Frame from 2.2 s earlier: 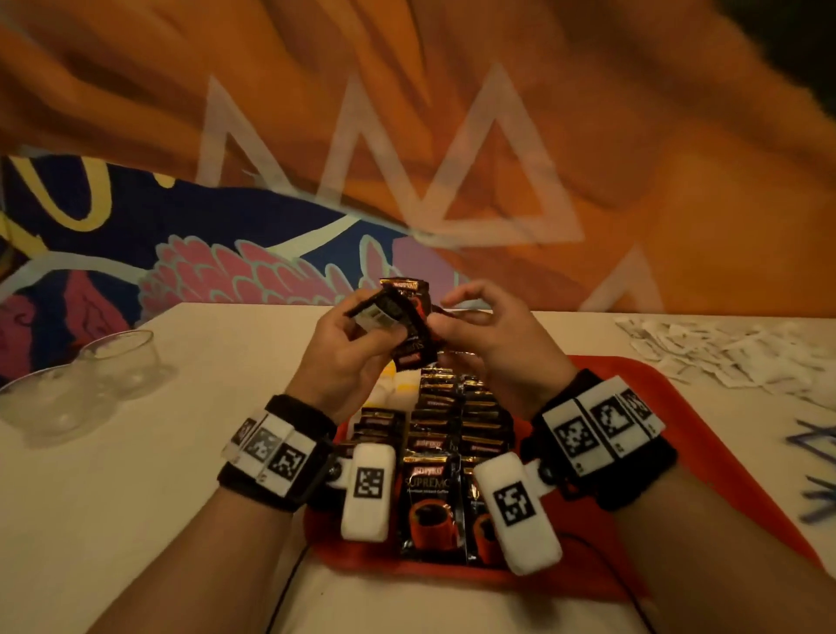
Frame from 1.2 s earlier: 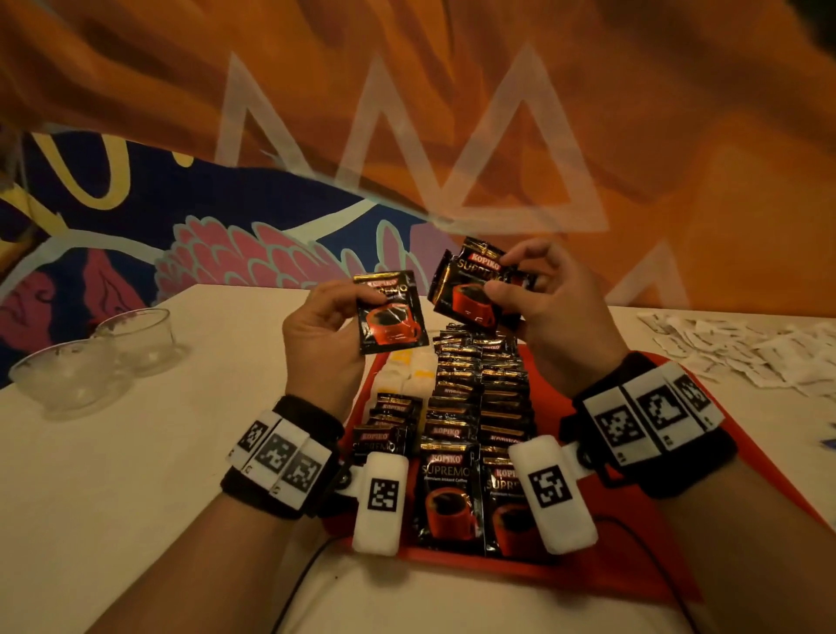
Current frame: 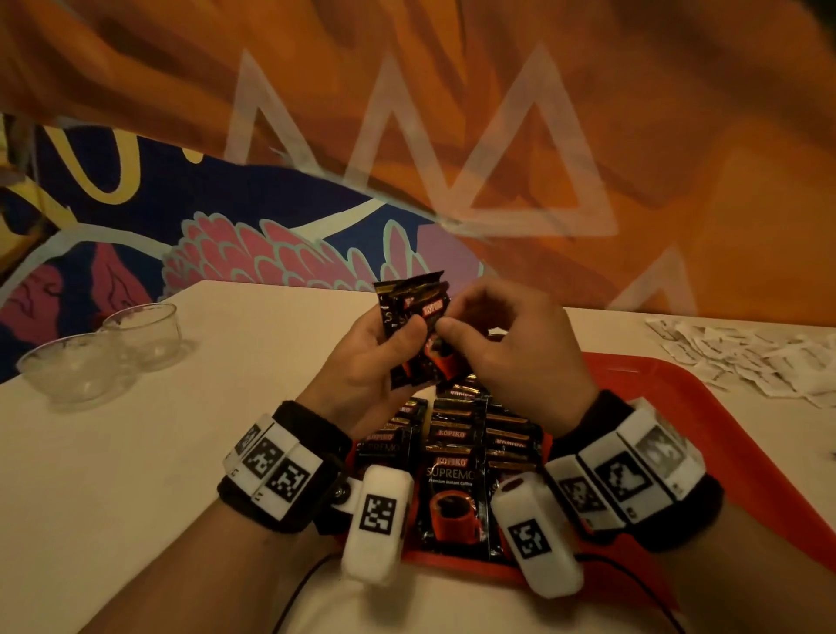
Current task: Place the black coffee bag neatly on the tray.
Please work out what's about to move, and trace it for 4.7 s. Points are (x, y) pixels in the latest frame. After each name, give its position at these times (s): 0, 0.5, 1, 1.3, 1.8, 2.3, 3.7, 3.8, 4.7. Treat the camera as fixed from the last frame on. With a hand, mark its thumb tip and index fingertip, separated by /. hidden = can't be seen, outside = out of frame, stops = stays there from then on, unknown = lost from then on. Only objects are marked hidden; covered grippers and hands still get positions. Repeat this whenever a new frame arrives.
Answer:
black coffee bags: (421, 327) (431, 355) (425, 366) (396, 329) (371, 314) (315, 375) (351, 366) (369, 352) (313, 359)
black coffee bag: hidden hidden hidden hidden (420, 327) (386, 410) (392, 491) stops
left hand: (432, 308)/(442, 291) (383, 293)/(461, 307) (422, 301)/(457, 315) (416, 301)/(420, 297) (384, 279)/(404, 274) (362, 385)/(355, 379) (367, 343)/(374, 329) (385, 330)/(391, 315) (370, 350)/(370, 343)
right hand: (440, 319)/(447, 318) (423, 406)/(433, 334) (404, 456)/(416, 354) (411, 357)/(431, 345) (437, 340)/(439, 336) (431, 349)/(438, 352) (408, 367)/(424, 363) (397, 374)/(415, 365) (406, 389)/(408, 374)

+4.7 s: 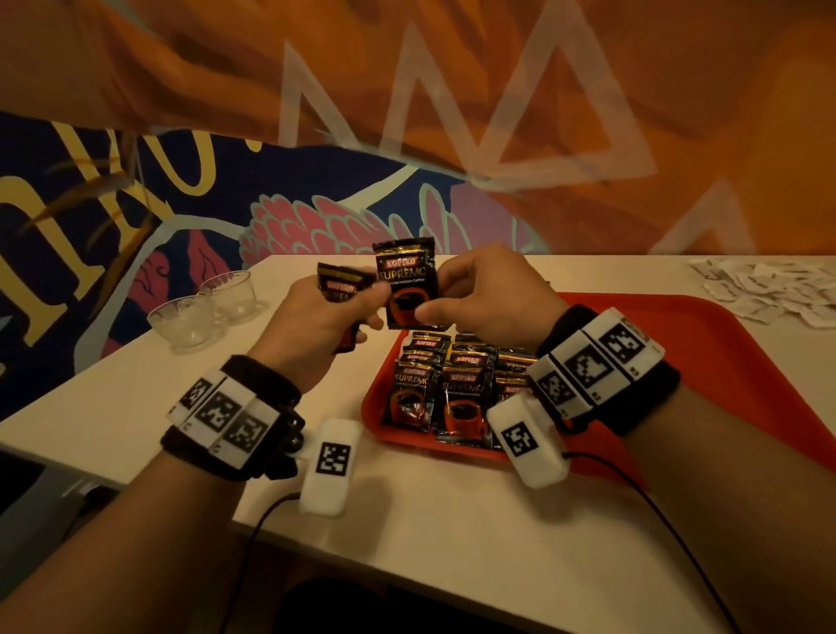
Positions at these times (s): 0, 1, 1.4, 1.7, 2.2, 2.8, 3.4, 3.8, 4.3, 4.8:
black coffee bags: (342, 290) (365, 343) (371, 355) (352, 348) (410, 283) (393, 294) (387, 352) (390, 390) (411, 393) (416, 386)
black coffee bag: (406, 282) (408, 377) (411, 400) (411, 400) (411, 400) (411, 400) (411, 400) hidden hidden hidden
left hand: (385, 282)/(387, 278) (390, 374)/(377, 371) (391, 389)/(380, 385) (370, 316)/(372, 331) (404, 252)/(414, 249) (382, 251)/(388, 251) (376, 335)/(368, 335) (390, 369)/(377, 366) (430, 386)/(407, 336) (433, 403)/(414, 331)
right hand: (415, 312)/(417, 300) (421, 330)/(429, 322) (420, 327)/(429, 320) (421, 324)/(429, 319) (417, 300)/(418, 291) (406, 308)/(403, 291) (420, 314)/(426, 310) (427, 305)/(434, 300) stops

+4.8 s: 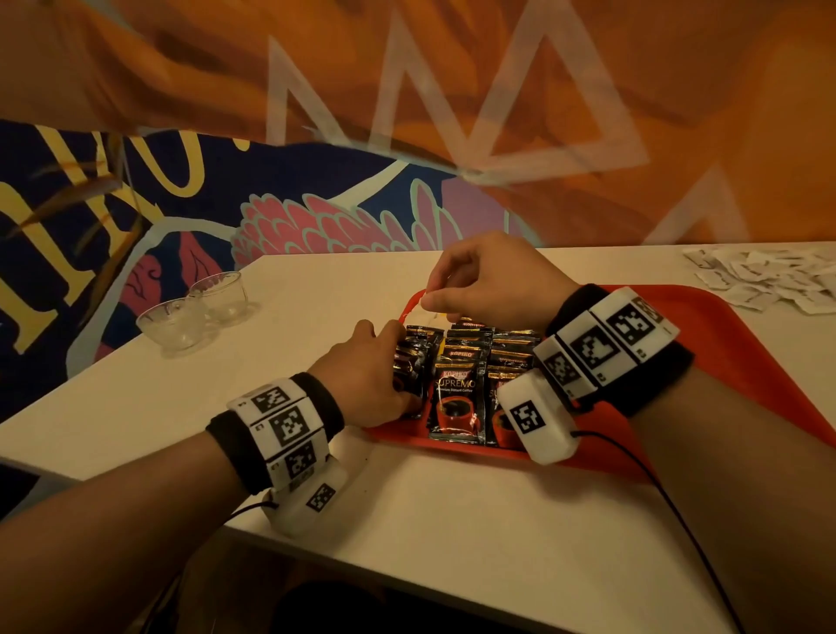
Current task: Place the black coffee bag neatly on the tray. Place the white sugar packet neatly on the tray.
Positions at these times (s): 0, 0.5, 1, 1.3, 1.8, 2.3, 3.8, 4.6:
black coffee bags: (409, 383) (409, 386) (402, 392) (402, 392) (410, 401) stops
left hand: (426, 400)/(406, 328) (430, 401)/(407, 339) (381, 355)/(367, 329) (383, 374)/(370, 368) (398, 399)/(442, 357) (393, 368)/(418, 312) (412, 366)/(406, 315) (698, 268)/(657, 260)
right hand: (415, 297)/(425, 292) (414, 300)/(424, 294) (432, 328)/(433, 325) (420, 360)/(429, 349) (468, 352)/(457, 344) (487, 364)/(487, 344) (559, 371)/(550, 356) (714, 358)/(725, 355)

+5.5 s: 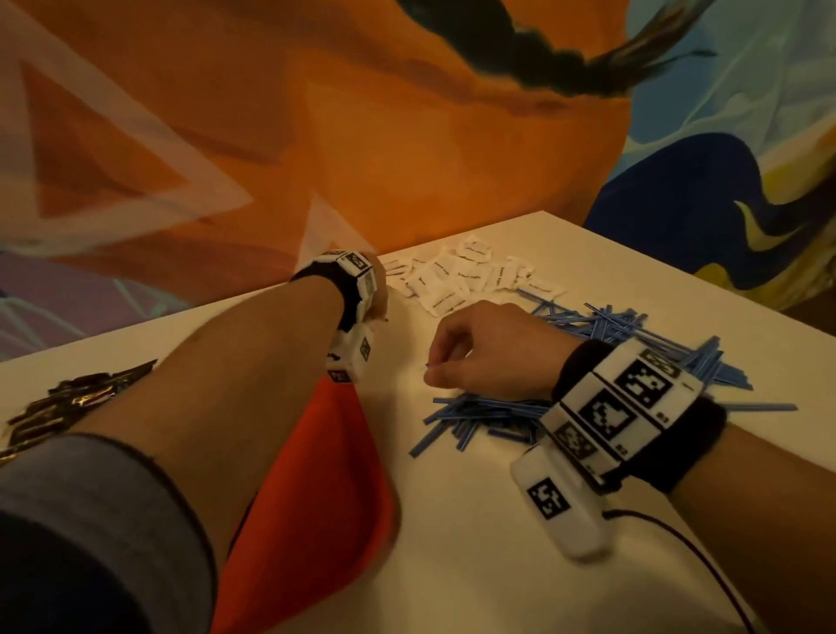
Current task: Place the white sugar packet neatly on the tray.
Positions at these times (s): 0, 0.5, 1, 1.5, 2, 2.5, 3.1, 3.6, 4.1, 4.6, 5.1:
bunch of white sugar packets: hidden (288, 231) outside outside outside outside outside outside outside outside outside
white sugar packet: hidden hidden hidden hidden outside outside outside (164, 365) (180, 374) (164, 379) (164, 379)
left hand: (375, 321)/(373, 307) (294, 232)/(294, 213) outside outside outside outside outside outside outside outside outside
right hand: (418, 373)/(428, 369) (314, 290)/(336, 264) outside outside outside outside outside (193, 353)/(193, 341) (188, 369)/(227, 356) (130, 336)/(138, 322) outside

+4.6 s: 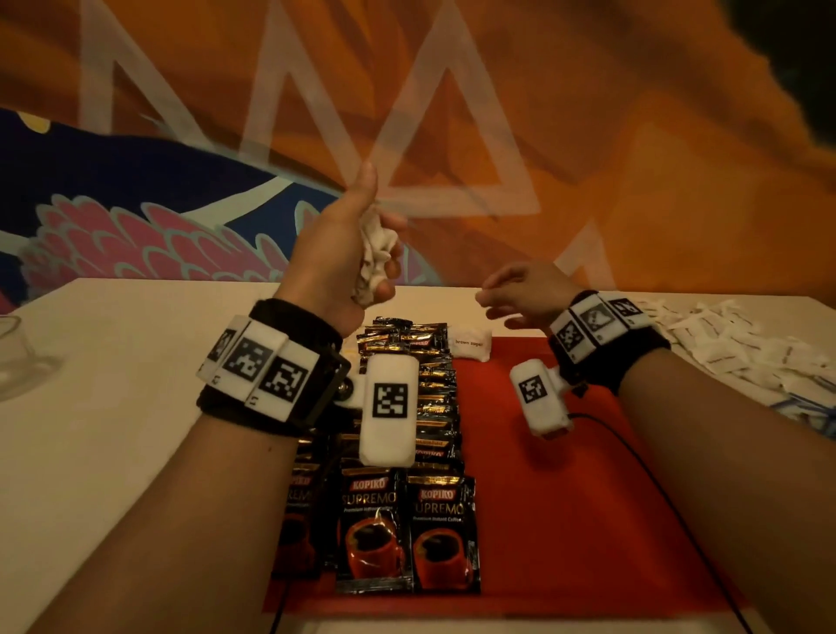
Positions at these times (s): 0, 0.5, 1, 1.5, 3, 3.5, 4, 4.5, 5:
bunch of white sugar packets: (375, 256) (437, 285) (427, 299) (430, 269) (404, 286) (394, 287) (394, 286) (412, 278) (436, 295)
white sugar packet: hidden hidden (484, 236) (498, 250) (501, 331) (501, 342) (505, 352) (512, 344) (512, 344)
left hand: (373, 164)/(404, 224) (433, 194)/(469, 255) (482, 242)/(473, 266) (478, 250)/(481, 244) (431, 216)/(438, 241) (423, 216)/(430, 237) (421, 214)/(428, 238) (390, 178)/(445, 240) (475, 230)/(475, 262)
right hand: (476, 300)/(484, 291) (451, 269)/(455, 273) (508, 239)/(517, 233) (514, 233)/(510, 237) (504, 334)/(524, 335) (500, 344)/(528, 337) (491, 355)/(488, 346) (455, 259)/(459, 264) (478, 259)/(480, 268)

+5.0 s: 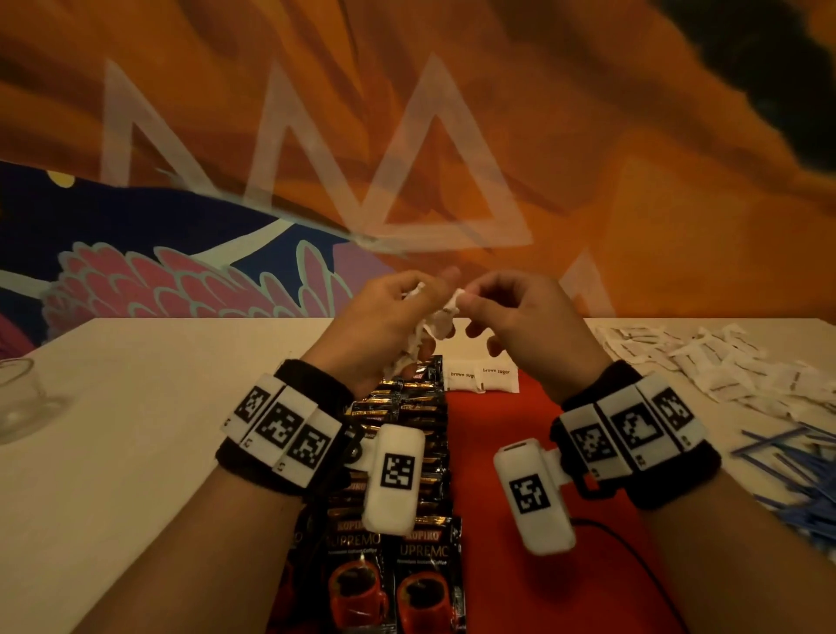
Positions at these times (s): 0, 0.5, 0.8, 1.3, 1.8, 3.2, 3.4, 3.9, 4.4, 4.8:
bunch of white sugar packets: (418, 333) (413, 353) (411, 349) (409, 342) (379, 322) (368, 323) (370, 310) (399, 329) (397, 341) (413, 347)
white sugar packet: (448, 303) (469, 304) (467, 303) (469, 304) (467, 358) (456, 381) stops
left hand: (451, 270)/(456, 299) (462, 300)/(461, 304) (453, 283)/(455, 286) (447, 279)/(449, 283) (401, 252)/(402, 260) (389, 246)/(392, 261) (367, 221)/(398, 266) (364, 218)/(427, 287) (433, 274)/(440, 270) (454, 275)/(453, 280)
right hand: (459, 297)/(460, 306) (468, 294)/(473, 287) (473, 286)/(482, 300) (472, 302)/(481, 284) (474, 361)/(484, 349) (468, 392)/(467, 371) (448, 345)/(459, 337) (397, 327)/(412, 325) (450, 288)/(466, 259) (470, 277)/(478, 273)

